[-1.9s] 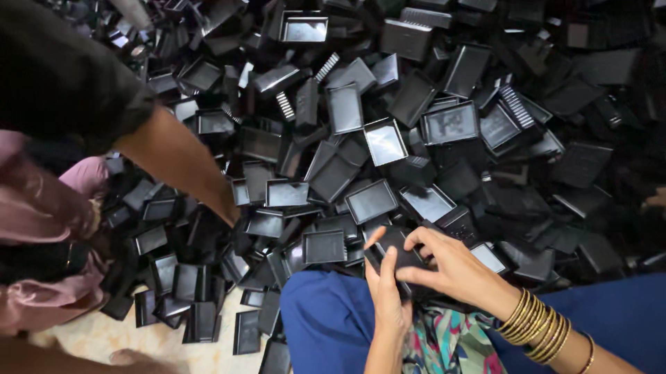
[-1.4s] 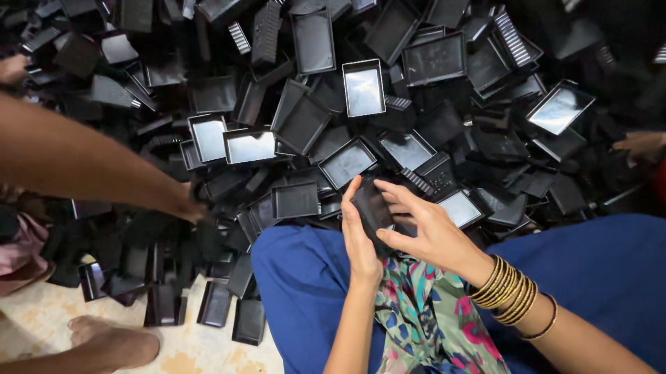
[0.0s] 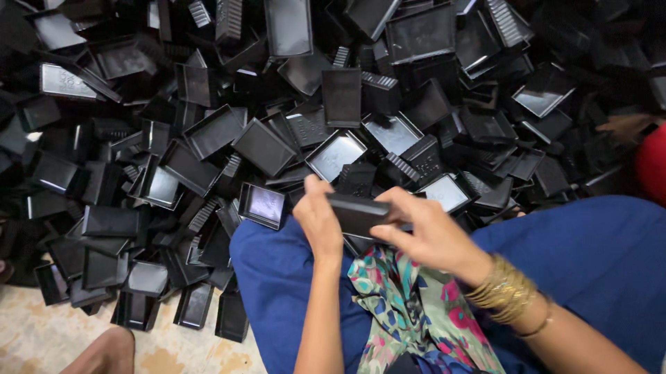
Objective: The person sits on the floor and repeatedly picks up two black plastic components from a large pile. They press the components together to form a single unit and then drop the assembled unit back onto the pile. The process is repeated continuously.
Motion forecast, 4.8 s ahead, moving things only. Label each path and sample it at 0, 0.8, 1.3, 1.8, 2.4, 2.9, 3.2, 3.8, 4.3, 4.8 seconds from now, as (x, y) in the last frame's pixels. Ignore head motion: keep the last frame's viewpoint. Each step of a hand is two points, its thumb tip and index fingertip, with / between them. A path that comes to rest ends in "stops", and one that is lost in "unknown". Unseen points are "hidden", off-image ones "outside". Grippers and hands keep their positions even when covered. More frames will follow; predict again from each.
black plastic case: (359, 214) (415, 316) stops
black plastic case half: hidden (278, 138) (276, 129) (371, 170) (371, 177) (379, 198) (363, 214) (382, 287) stops
black plastic case half: hidden hidden (409, 157) (398, 165) (386, 177) hidden hidden hidden hidden hidden
ribbed black plastic case half: hidden (311, 205) (311, 205) (311, 205) (311, 205) (311, 205) (311, 205) (311, 205) (313, 198) (314, 190)
black plastic case half: (288, 26) (288, 26) (288, 26) (288, 26) (288, 26) (288, 26) (288, 26) (288, 26) (347, 42) (409, 171)
left hand: (307, 181)/(331, 198) (365, 170)/(329, 135) (298, 145)/(276, 135) (350, 177)/(357, 154) (358, 174)/(364, 144) (335, 175)/(351, 173) (318, 176)/(339, 196) (263, 179)/(297, 180) (326, 186)/(311, 203) (296, 187)/(303, 183)
right hand: (378, 231)/(378, 207) (390, 205)/(391, 184) (417, 175)/(435, 152) (396, 193)/(407, 145) (383, 208)/(392, 155) (387, 211)/(390, 177) (373, 232)/(368, 199) (333, 109)/(308, 86) (371, 58)/(373, 45) (409, 183)/(425, 153)

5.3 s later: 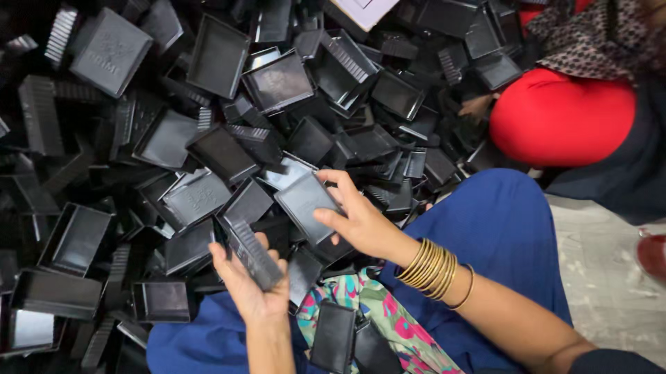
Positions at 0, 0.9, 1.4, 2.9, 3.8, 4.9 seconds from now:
black plastic case: (375, 351) (375, 351) (375, 351) (389, 317) hidden hidden
black plastic case half: (333, 337) (333, 337) (333, 337) (363, 300) hidden hidden
ribbed black plastic case half: (253, 252) (279, 244) (281, 243) (317, 306) hidden hidden
black plastic case half: (309, 206) (296, 234) (295, 236) hidden hidden hidden
ribbed black plastic case half: hidden hidden hidden (272, 242) (272, 242) (262, 265)
left hand: (225, 246)/(248, 229) (260, 244)/(257, 206) (252, 243)/(260, 205) (307, 294)/(304, 279) (300, 263)/(305, 266) (252, 265)/(209, 241)
right hand: (316, 220)/(313, 188) (300, 261)/(297, 205) (302, 258)/(295, 206) (391, 326)/(352, 285) (341, 23)/outside (430, 163)/(445, 152)

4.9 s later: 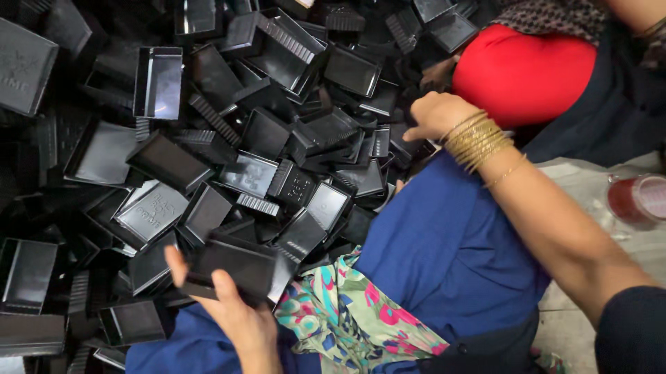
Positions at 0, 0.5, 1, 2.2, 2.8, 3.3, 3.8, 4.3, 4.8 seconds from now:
ribbed black plastic case half: (233, 269) (174, 256) (273, 232) (262, 243) (263, 249) (261, 240) (272, 262) (251, 63) hidden
black plastic case half: hidden hidden (315, 200) (271, 232) (268, 243) (265, 237) hidden hidden hidden
left hand: (219, 272)/(172, 253) (194, 232)/(124, 247) (245, 230)/(260, 191) (217, 250)/(222, 206) (214, 250)/(210, 211) (225, 249)/(219, 211) (191, 267)/(236, 262) (159, 289)/(182, 248) (158, 270)/(170, 263)
right hand: (399, 138)/(413, 124) (373, 127)/(373, 112) (336, 169)/(318, 162) (283, 252)/(260, 192) (282, 268)/(256, 207) (279, 268)/(252, 208) (280, 280)/(257, 251) (277, 106)/(266, 60) (309, 5)/(310, 20)

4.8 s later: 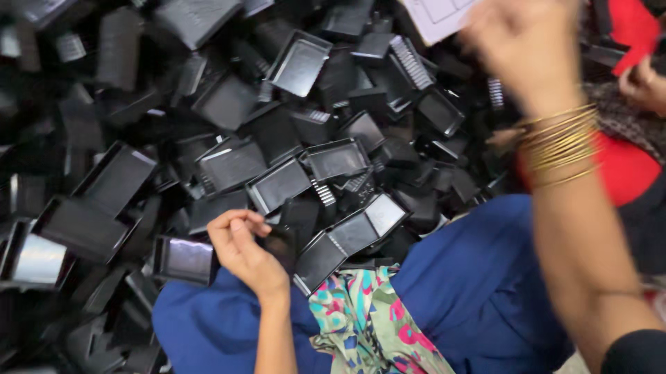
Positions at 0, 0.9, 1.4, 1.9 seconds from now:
ribbed black plastic case half: (353, 234) (362, 232) (307, 229) (313, 219)
black plastic case half: hidden (407, 107) (380, 139) (331, 210)
left hand: (237, 219)/(247, 217) (366, 254)/(361, 233) (299, 223)/(311, 188) (303, 214)/(300, 180)
right hand: (459, 51)/(451, 63) (427, 125)/(432, 112) (377, 177)/(396, 146) (342, 249)/(337, 190)

